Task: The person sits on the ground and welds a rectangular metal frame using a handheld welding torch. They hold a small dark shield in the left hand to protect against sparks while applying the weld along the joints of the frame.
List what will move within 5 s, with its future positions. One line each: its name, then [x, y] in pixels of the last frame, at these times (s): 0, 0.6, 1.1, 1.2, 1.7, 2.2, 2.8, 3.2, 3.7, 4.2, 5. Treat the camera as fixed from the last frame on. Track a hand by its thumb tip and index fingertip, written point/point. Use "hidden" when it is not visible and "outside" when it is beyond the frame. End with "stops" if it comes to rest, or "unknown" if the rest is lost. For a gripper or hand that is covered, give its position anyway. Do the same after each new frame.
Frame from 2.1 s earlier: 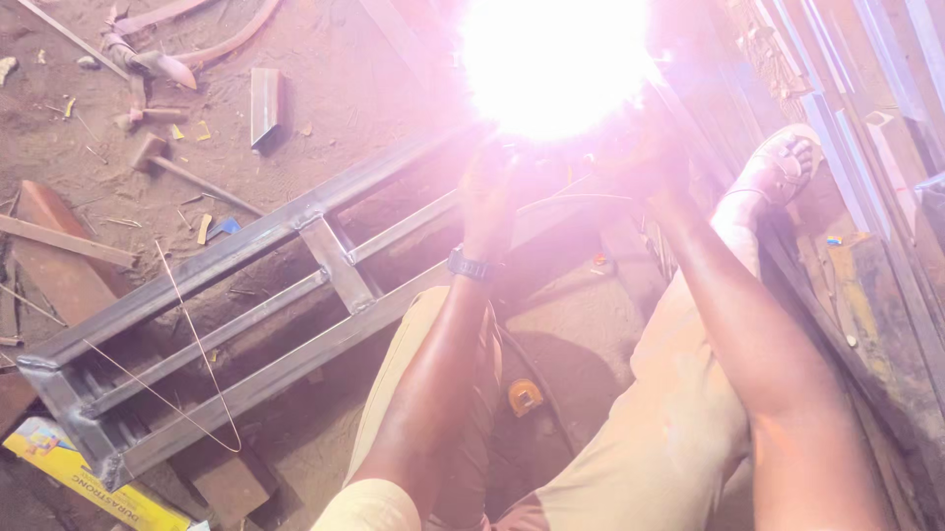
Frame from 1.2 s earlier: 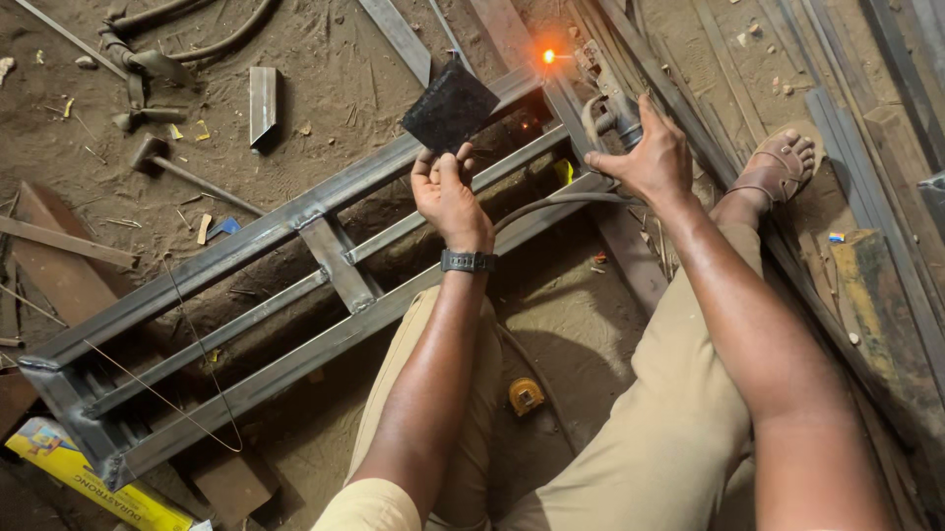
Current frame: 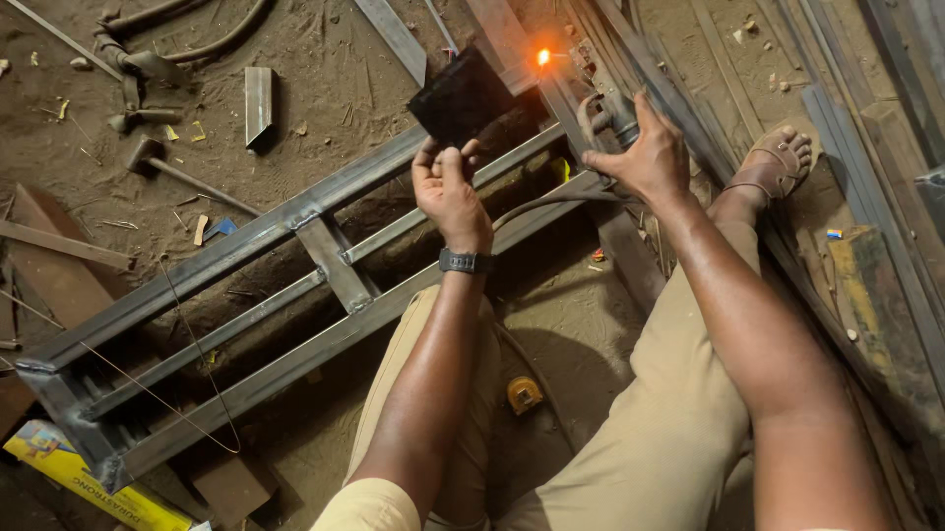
dark rectangular welding glass: [461, 97] [536, 95] [500, 115] [493, 118] [455, 102] [467, 108] [480, 115] [482, 111] [540, 135] [458, 123] [492, 121]
welding electrode holder with cable: [614, 106] [614, 106] [608, 119] [607, 121] [607, 110] [609, 116] [610, 122] [615, 125] [607, 136] stops
left hand: [449, 148]/[435, 136] [494, 143]/[486, 117] [485, 164]/[475, 141] [468, 166]/[456, 145] [444, 153]/[431, 140] [504, 163]/[499, 138] [467, 161]/[451, 148] [470, 161]/[453, 143] [507, 175]/[494, 144] [452, 169]/[435, 158] [475, 172]/[461, 153]
right hand: [588, 159]/[646, 91] [587, 154]/[646, 87] [580, 172]/[636, 106] [582, 173]/[638, 104] [582, 162]/[638, 94] [582, 171]/[640, 110] [586, 172]/[642, 105] [586, 174]/[644, 108] [582, 180]/[632, 119] [582, 179]/[636, 115] [576, 186]/[634, 123]

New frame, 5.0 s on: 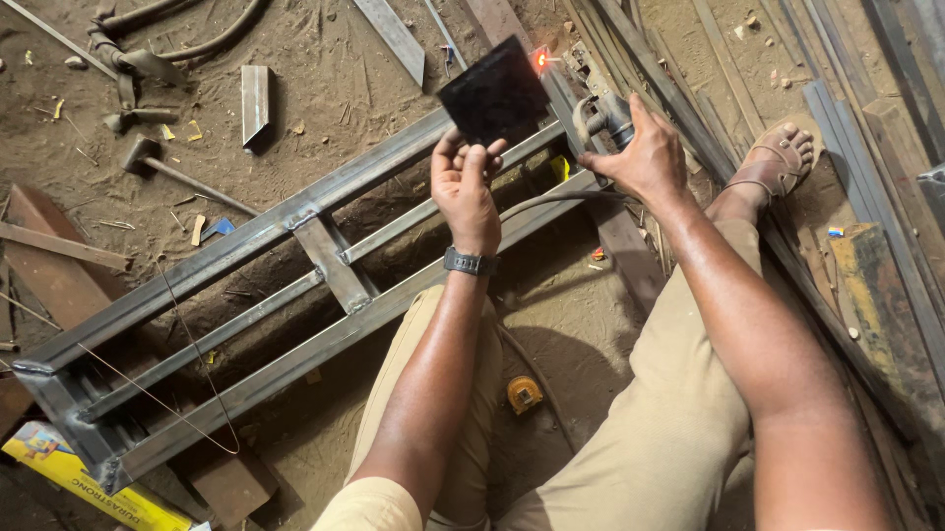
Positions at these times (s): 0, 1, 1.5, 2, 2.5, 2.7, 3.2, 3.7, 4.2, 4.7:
dark rectangular welding glass: [493, 93] [454, 104] [466, 99] [540, 118] [447, 113] [450, 108] [464, 105] [478, 102] [464, 102] [539, 120]
left hand: [476, 148]/[461, 128] [449, 153]/[433, 142] [458, 152]/[442, 138] [503, 156]/[491, 130] [442, 157]/[425, 147] [441, 154]/[425, 144] [503, 155]/[495, 127] [462, 150]/[449, 133] [454, 154]/[439, 139] [502, 158]/[495, 132]
right hand: [581, 162]/[642, 93] [586, 162]/[645, 93] [584, 166]/[643, 98] [582, 166]/[636, 100] [583, 163]/[635, 97] [581, 164]/[636, 97] [586, 165]/[624, 105] [586, 162]/[636, 96] [582, 169]/[637, 100] [587, 169]/[632, 106]

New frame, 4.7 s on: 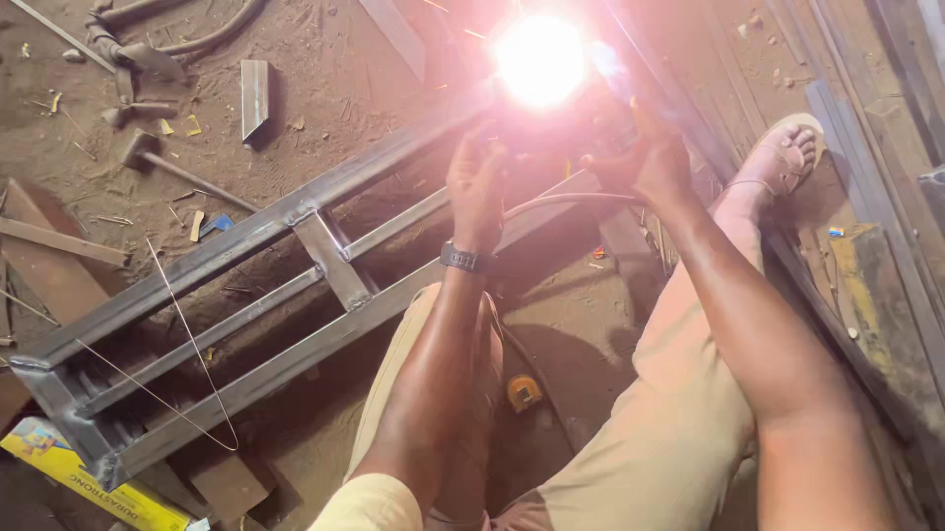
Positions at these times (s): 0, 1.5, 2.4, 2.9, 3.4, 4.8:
dark rectangular welding glass: [540, 111] hidden [487, 98] [539, 110] [452, 101] [499, 104]
welding electrode holder with cable: [611, 112] hidden [603, 116] [604, 122] [603, 117] [631, 145]
left hand: [503, 149]/[495, 123] [496, 149]/[489, 125] [468, 147]/[455, 128] [502, 153]/[496, 129] [445, 153]/[429, 140] [482, 153]/[470, 139]
right hand: [588, 161]/[635, 96] [582, 163]/[638, 97] [579, 170]/[633, 102] [578, 169]/[632, 107] [578, 170]/[632, 99] [613, 201]/[662, 132]

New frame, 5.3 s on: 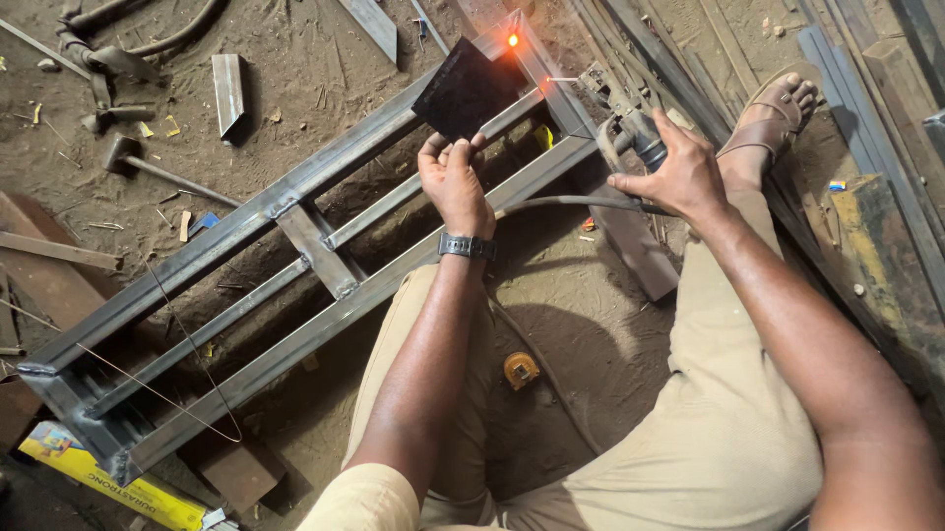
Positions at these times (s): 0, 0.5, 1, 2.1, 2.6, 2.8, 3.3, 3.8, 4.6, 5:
dark rectangular welding glass: [465, 91] [491, 86] [547, 115] [544, 115] [458, 89] [491, 93] [551, 118] [550, 117] [460, 90] [542, 105]
left hand: [461, 140]/[445, 134] [475, 138]/[459, 123] [504, 145]/[499, 124] [501, 144]/[499, 126] [450, 139]/[435, 129] [470, 139]/[457, 122] [508, 147]/[507, 127] [509, 147]/[508, 126] [455, 139]/[438, 129] [499, 141]/[494, 119]
right hand: [614, 183]/[665, 107] [610, 189]/[657, 113] [606, 193]/[650, 115] [607, 186]/[638, 130] [610, 191]/[656, 117] stops

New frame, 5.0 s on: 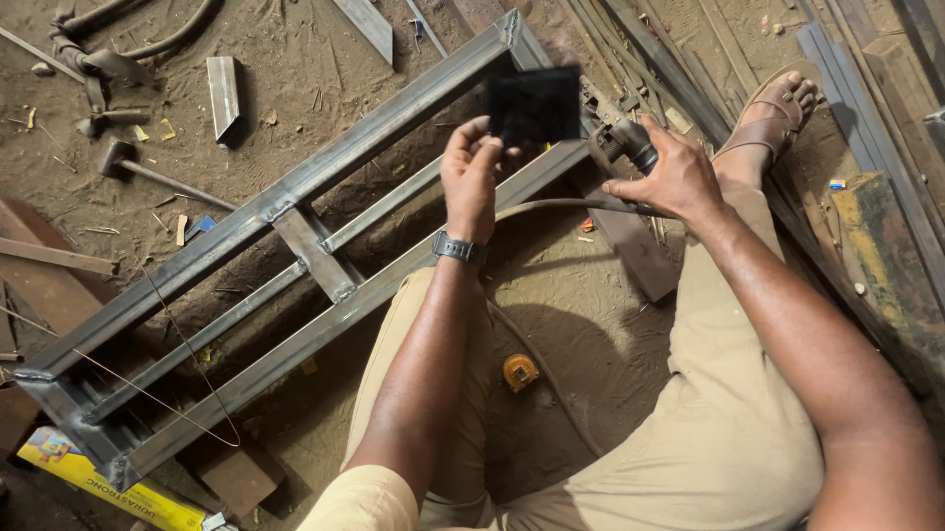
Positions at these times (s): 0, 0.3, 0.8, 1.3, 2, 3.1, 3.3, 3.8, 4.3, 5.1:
dark rectangular welding glass: [533, 106] [548, 115] [483, 96] [458, 93] [532, 108] [433, 97] [467, 93] [541, 117] [506, 102] [505, 95]
left hand: [492, 144]/[486, 121] [506, 146]/[503, 124] [461, 141]/[448, 125] [449, 143]/[434, 132] [495, 142]/[491, 124] [431, 146]/[416, 136] [453, 143]/[438, 128] [501, 152]/[499, 131] [480, 149]/[471, 130] [478, 139]/[467, 121]
right hand: [609, 192]/[650, 115] [609, 191]/[650, 119] [599, 183]/[640, 105] [595, 183]/[636, 106] [595, 184]/[626, 118] [595, 189]/[636, 112] stops

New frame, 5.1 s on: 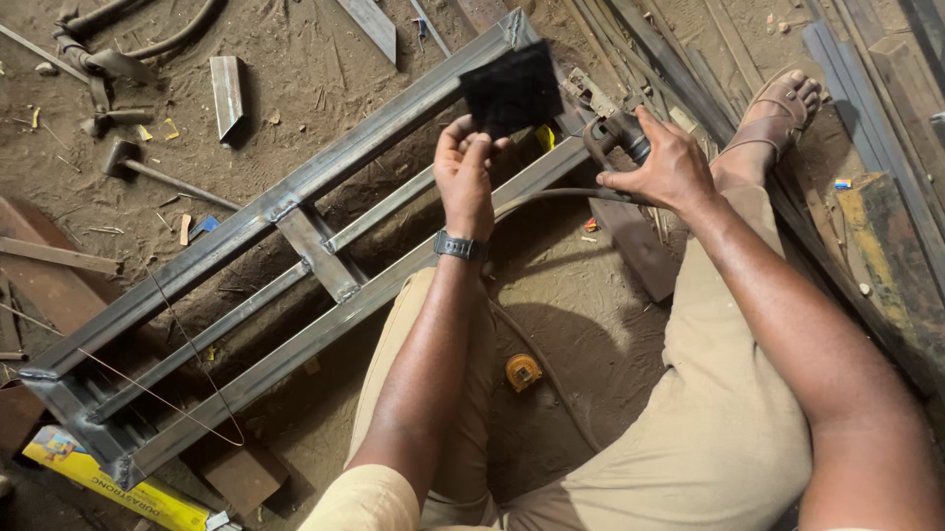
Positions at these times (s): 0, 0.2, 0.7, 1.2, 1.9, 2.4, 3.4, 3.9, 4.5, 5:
dark rectangular welding glass: [511, 90] [548, 103] [499, 95] [460, 132] [494, 141] [490, 141] [583, 184] [533, 147] [514, 145] [607, 185]
welding electrode holder with cable: [620, 124] [626, 128] [629, 118] [657, 176] [659, 172] [653, 184] [651, 192] [662, 179] [662, 191] [676, 197]
left hand: [483, 135]/[471, 117] [508, 138]/[505, 119] [478, 141]/[465, 124] [460, 183]/[442, 172] [489, 189]/[474, 177] [483, 187]/[468, 176] [538, 206]/[537, 187] [508, 192]/[497, 173] [498, 187]/[487, 173] [561, 207]/[562, 185]
right hand: [603, 185]/[646, 107] [608, 185]/[651, 108] [608, 175]/[656, 99] [643, 233]/[688, 165] [639, 227]/[687, 161] [635, 239]/[679, 170] [633, 244]/[671, 174] [640, 237]/[681, 168] [647, 244]/[691, 177] [655, 249]/[701, 181]

